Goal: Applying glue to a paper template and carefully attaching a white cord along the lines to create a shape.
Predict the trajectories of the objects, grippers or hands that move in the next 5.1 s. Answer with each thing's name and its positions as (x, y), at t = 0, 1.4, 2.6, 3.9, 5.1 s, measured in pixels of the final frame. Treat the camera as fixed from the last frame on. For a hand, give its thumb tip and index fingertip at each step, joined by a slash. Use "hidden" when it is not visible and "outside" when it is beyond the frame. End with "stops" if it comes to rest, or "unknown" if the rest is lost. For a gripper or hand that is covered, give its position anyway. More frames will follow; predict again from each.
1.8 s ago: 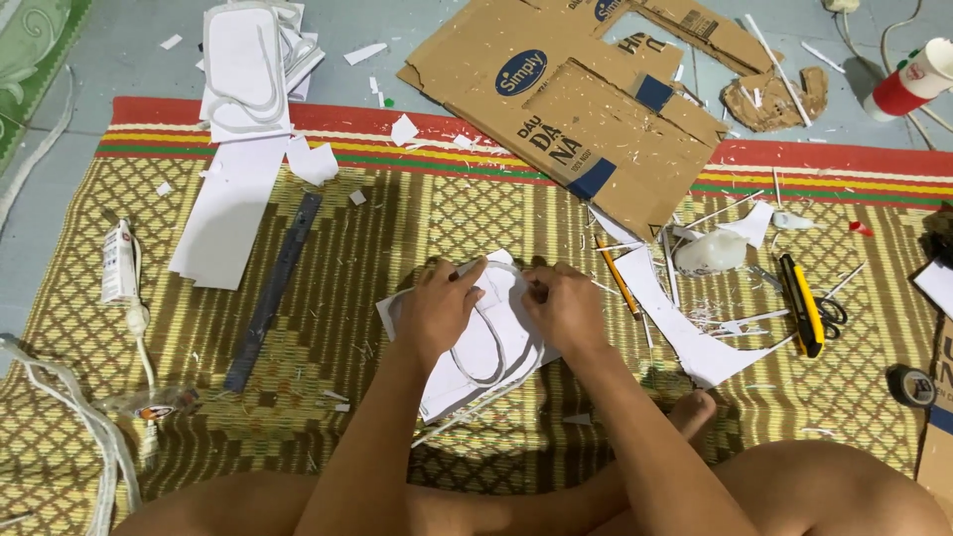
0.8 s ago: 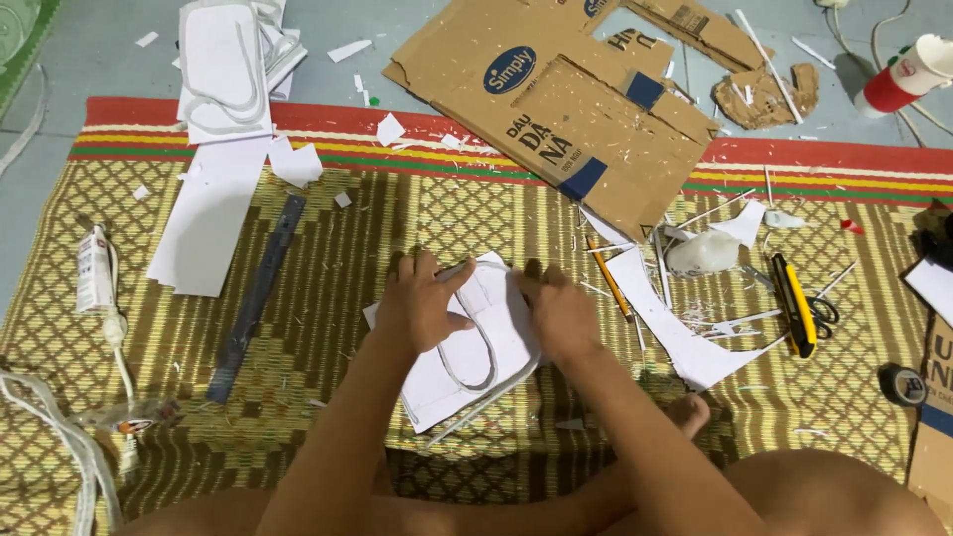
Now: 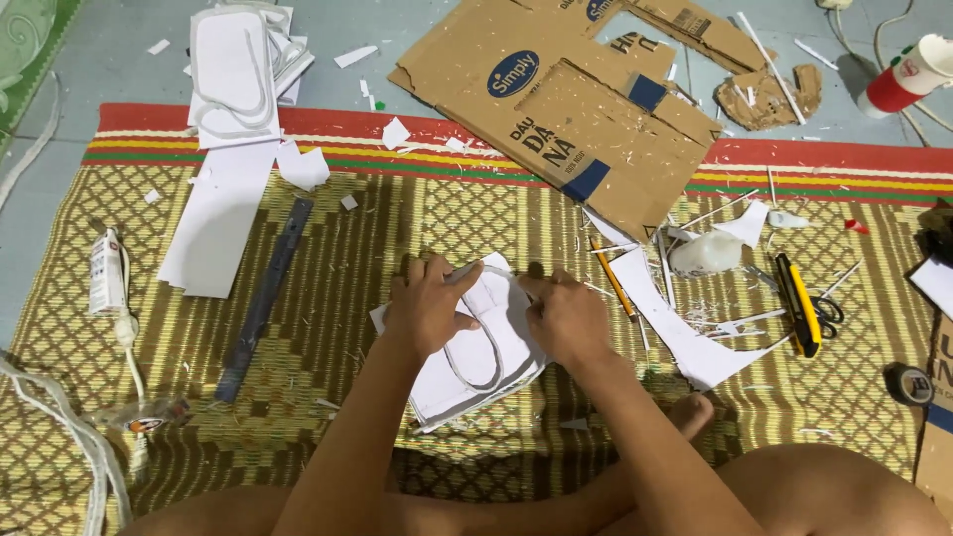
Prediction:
white glue bottle: (707, 253) (707, 253) (521, 281) (522, 274) (627, 243)
white cord: (499, 270) (511, 271) (494, 349) (501, 345) (513, 272)
left hand: (475, 322)/(476, 271) (473, 310)/(497, 262) (477, 322)/(495, 269) (479, 320)/(493, 269) (476, 315)/(499, 265)
right hand: (538, 309)/(518, 287) (682, 251)/(759, 245) (523, 302)/(539, 256) (517, 294)/(529, 239) (622, 233)/(661, 215)

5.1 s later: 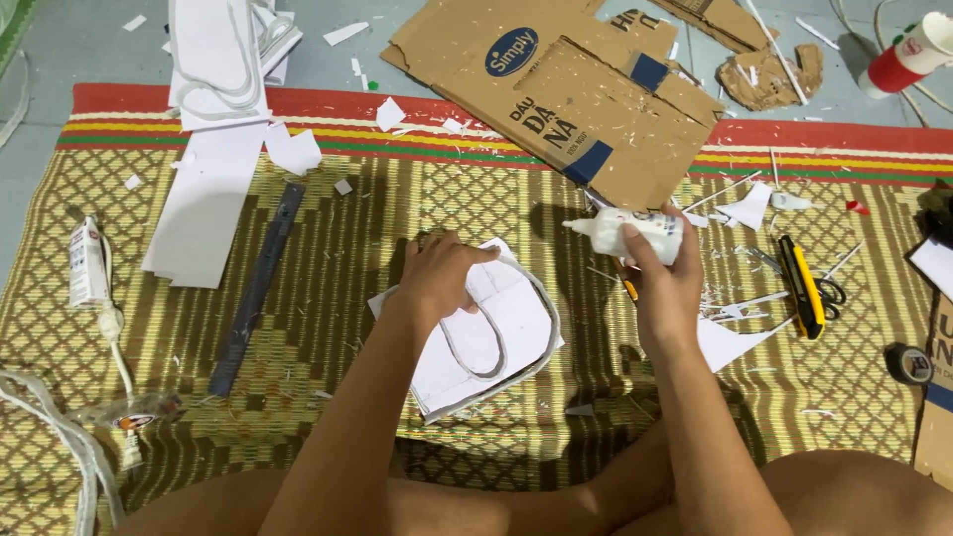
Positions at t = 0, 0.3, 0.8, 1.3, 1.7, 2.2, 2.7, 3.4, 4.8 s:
white glue bottle: (633, 234) (564, 240) (584, 230) (611, 242) (603, 246) (604, 231) (604, 231) (591, 223) (529, 240)
white cord: (511, 264) (513, 264) (504, 260) (494, 262) (497, 259) (499, 252) (499, 249) (504, 250) (482, 249)
left hand: (473, 308)/(497, 255) (474, 309)/(497, 254) (468, 300)/(495, 252) (474, 267)/(474, 245) (469, 285)/(464, 252) (470, 282)/(470, 257) stops
right hand: (626, 222)/(664, 204) (534, 257)/(588, 209) (566, 231)/(603, 217) (603, 233)/(644, 236) (581, 267)/(623, 242) (553, 269)/(545, 259) (553, 260)/(543, 252) (581, 246)/(597, 205) (511, 249)/(549, 213)

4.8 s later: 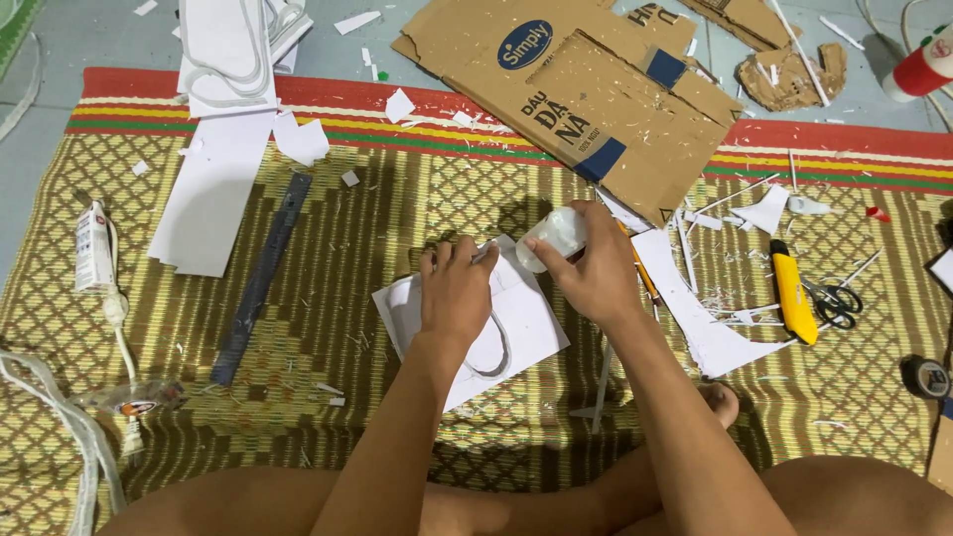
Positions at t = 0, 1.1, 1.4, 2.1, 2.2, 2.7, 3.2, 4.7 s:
white glue bottle: (552, 238) (539, 230) (544, 227) (540, 231) (546, 232) (606, 235) (636, 234) (551, 219)
white cord: (499, 246) (498, 244) (498, 242) (498, 242) (499, 241) (517, 242) (522, 245) (507, 252)
left hand: (480, 279)/(492, 254) (482, 277)/(492, 253) (481, 277)/(493, 251) (481, 277)/(493, 252) (483, 278)/(493, 251) (479, 275)/(494, 252) (475, 270)/(496, 252) (500, 253)/(493, 245)
right hand: (531, 247)/(570, 211) (513, 245)/(552, 207) (518, 236)/(558, 204) (519, 231)/(552, 211) (523, 231)/(558, 208) (604, 209)/(622, 214) (649, 231)/(658, 238) (605, 182)/(552, 207)

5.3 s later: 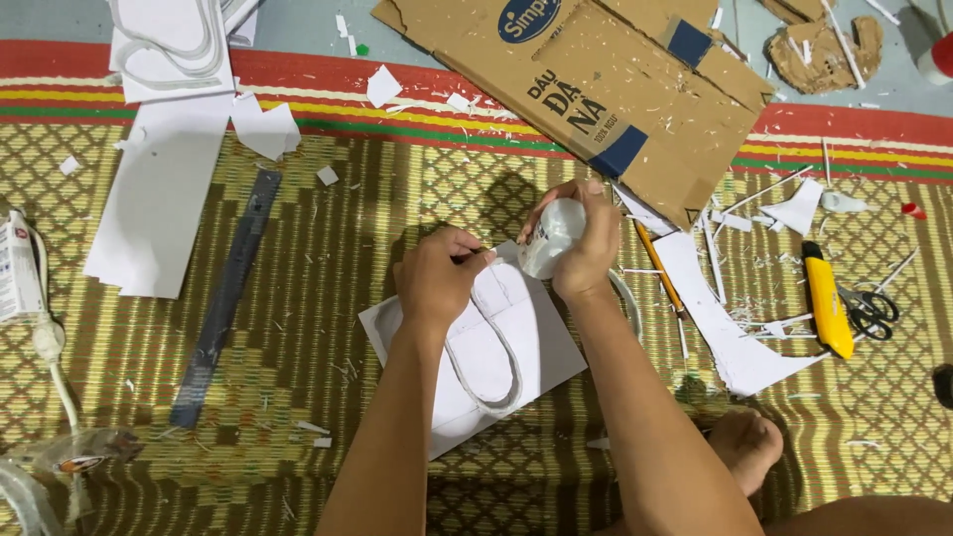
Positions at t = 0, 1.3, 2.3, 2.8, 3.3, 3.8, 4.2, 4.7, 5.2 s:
white glue bottle: (552, 237) (547, 233) (575, 258) (574, 248) (665, 245) (561, 249) (551, 240) stops
left hand: (488, 260)/(479, 250) (488, 258)/(479, 249) (490, 260)/(481, 252) (489, 261)/(481, 252) (453, 277)/(436, 249) (361, 280)/(331, 258) (374, 268)/(338, 249) stops
right hand: (595, 181)/(538, 214) (579, 184)/(543, 204) (618, 210)/(579, 226) (614, 192)/(576, 218) (808, 187)/(696, 189) (642, 196)/(560, 211) (611, 185)/(545, 211) (610, 182)/(554, 209) (600, 175)/(547, 199)

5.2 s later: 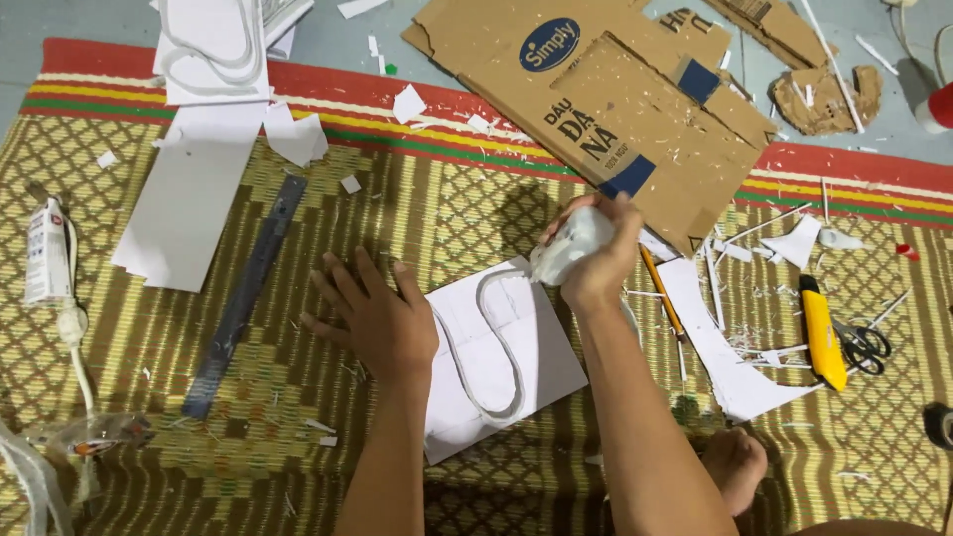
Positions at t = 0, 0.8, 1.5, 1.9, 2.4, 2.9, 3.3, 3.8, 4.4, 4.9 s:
white glue bottle: (570, 246) (576, 252) (755, 300) (656, 260) (596, 236) stops
white paper template: (485, 354) (489, 356) (474, 353) (491, 357) (490, 363) (487, 359) (482, 365) (485, 374) (480, 372) (477, 375)
white cord: (505, 271) (505, 271) (505, 271) (523, 280) (524, 280) (524, 280) (519, 291) (524, 292) (522, 296) (523, 301)
left hand: (400, 268)/(358, 252) (401, 266)/(359, 253) (409, 271)/(369, 251) (482, 306)/(471, 282) (483, 291)/(485, 283) (490, 289)/(489, 281) (498, 291)/(491, 286) (508, 291)/(493, 287) (507, 288)/(492, 289) (518, 293)/(491, 289)
right hand: (620, 193)/(567, 213) (616, 198)/(567, 220) (809, 265)/(737, 280) (672, 257)/(645, 256) (576, 263)/(609, 225) (579, 317)/(570, 292) (549, 337)/(546, 316) (544, 338)/(538, 315) (544, 351)/(530, 344) (538, 356)/(526, 344)

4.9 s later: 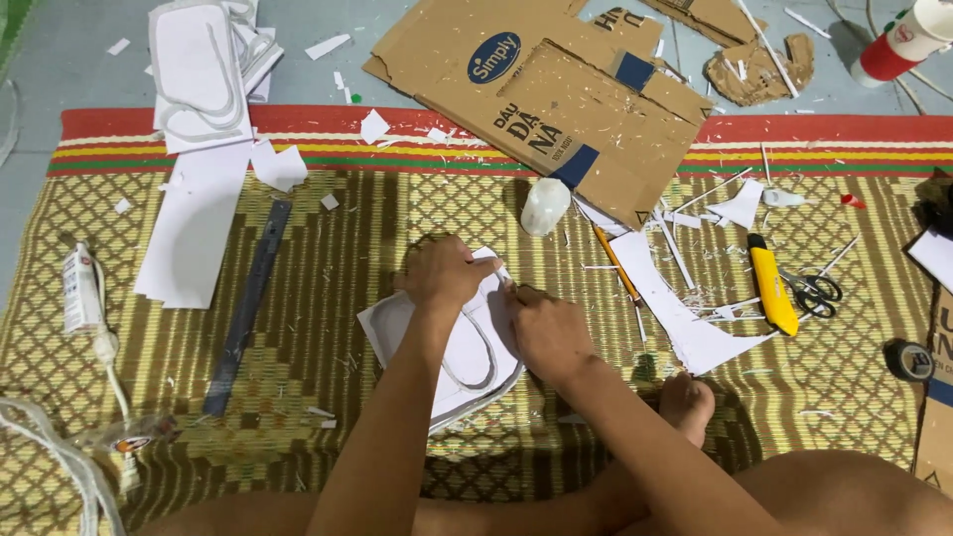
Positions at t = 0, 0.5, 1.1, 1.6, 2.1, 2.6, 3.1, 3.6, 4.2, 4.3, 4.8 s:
white paper template: (466, 342) (469, 336) (469, 340) (466, 338) (466, 337) (464, 335) (468, 334) (468, 331) (458, 326) (455, 323) (483, 300)
white cord: (502, 272) (505, 278) (507, 278) (507, 276) (506, 277) (503, 279) (506, 281) (510, 270) (500, 254) (495, 251) (491, 210)
left hand: (495, 264)/(472, 264) (498, 261)/(465, 262) (498, 259)/(461, 256) (498, 259)/(455, 251) (496, 260)/(456, 255) (492, 262)/(457, 256) (494, 259)/(455, 252) (498, 252)/(456, 247) (479, 246)/(459, 247) (466, 245)/(456, 252) (430, 222)/(435, 249)
right hand: (520, 320)/(511, 312) (511, 334)/(514, 293) (522, 356)/(539, 320) (535, 352)/(540, 321) (530, 355)/(524, 319) (525, 346)/(536, 307) (510, 361)/(546, 348) (528, 326)/(545, 307) (517, 317)/(540, 301) (504, 330)/(525, 310) (555, 258)/(571, 241)

